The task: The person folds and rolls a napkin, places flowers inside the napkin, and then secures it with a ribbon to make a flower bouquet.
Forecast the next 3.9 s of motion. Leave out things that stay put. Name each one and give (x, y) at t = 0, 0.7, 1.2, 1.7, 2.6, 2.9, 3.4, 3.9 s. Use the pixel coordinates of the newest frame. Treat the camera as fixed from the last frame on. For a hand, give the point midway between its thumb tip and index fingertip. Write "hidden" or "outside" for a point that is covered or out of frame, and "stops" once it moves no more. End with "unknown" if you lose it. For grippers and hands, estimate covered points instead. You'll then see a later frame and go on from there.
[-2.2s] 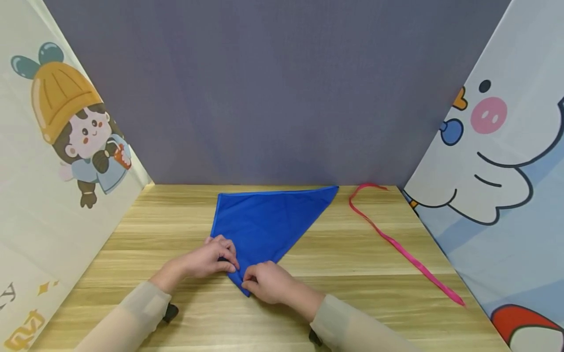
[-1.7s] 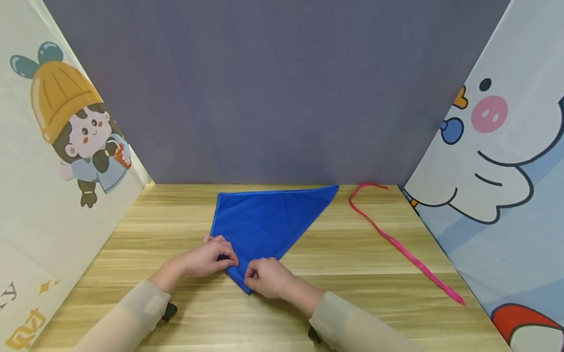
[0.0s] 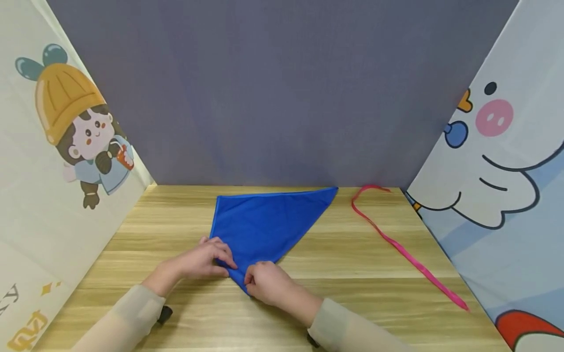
left hand: (233, 276) (233, 274) (234, 266) (236, 267) (237, 278) (241, 283) (243, 276) (246, 274)
right hand: (249, 288) (248, 292) (253, 286) (256, 284) (258, 292) (263, 300) (267, 292) (269, 290)

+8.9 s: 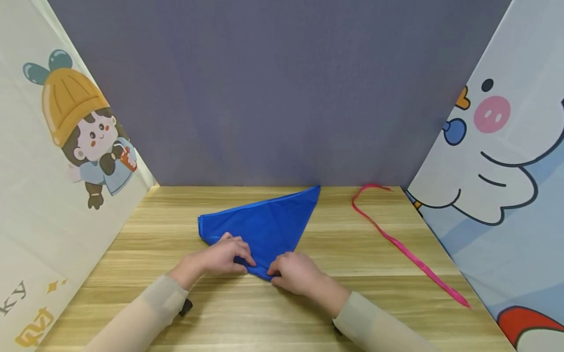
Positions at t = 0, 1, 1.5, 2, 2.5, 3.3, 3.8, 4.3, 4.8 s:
left hand: (252, 273) (257, 271) (259, 272) (261, 267) (261, 275) (260, 268) (261, 272) (268, 272) (266, 269)
right hand: (272, 282) (280, 281) (279, 279) (281, 272) (281, 279) (283, 272) (283, 278) (291, 275) (293, 267)

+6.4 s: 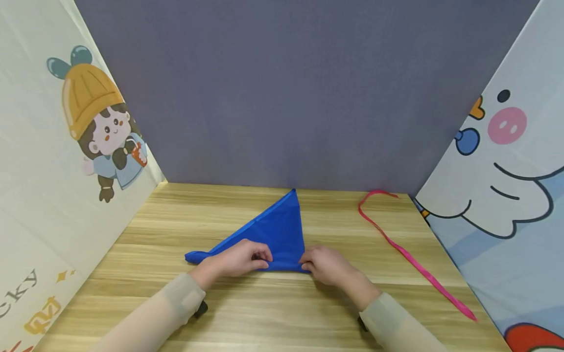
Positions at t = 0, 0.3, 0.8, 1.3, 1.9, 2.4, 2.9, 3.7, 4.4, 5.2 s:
blue cloth napkin: (270, 239) (271, 239) (272, 239) (273, 238) (276, 239) (277, 240) (277, 240) (278, 240) (278, 241) (282, 243)

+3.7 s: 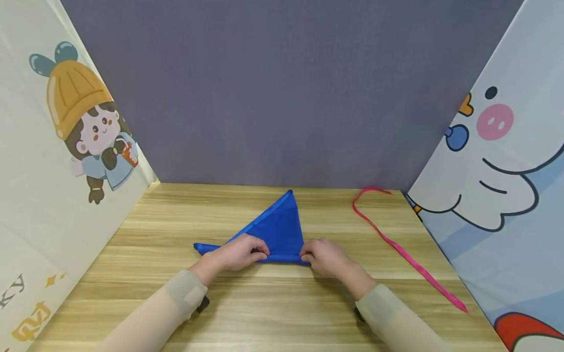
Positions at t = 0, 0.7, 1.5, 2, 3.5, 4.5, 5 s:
blue cloth napkin: (273, 239) (273, 239) (277, 241) (278, 241) (283, 240) stops
left hand: (269, 260) (269, 263) (271, 260) (273, 264) (283, 264) (284, 260) (283, 256)

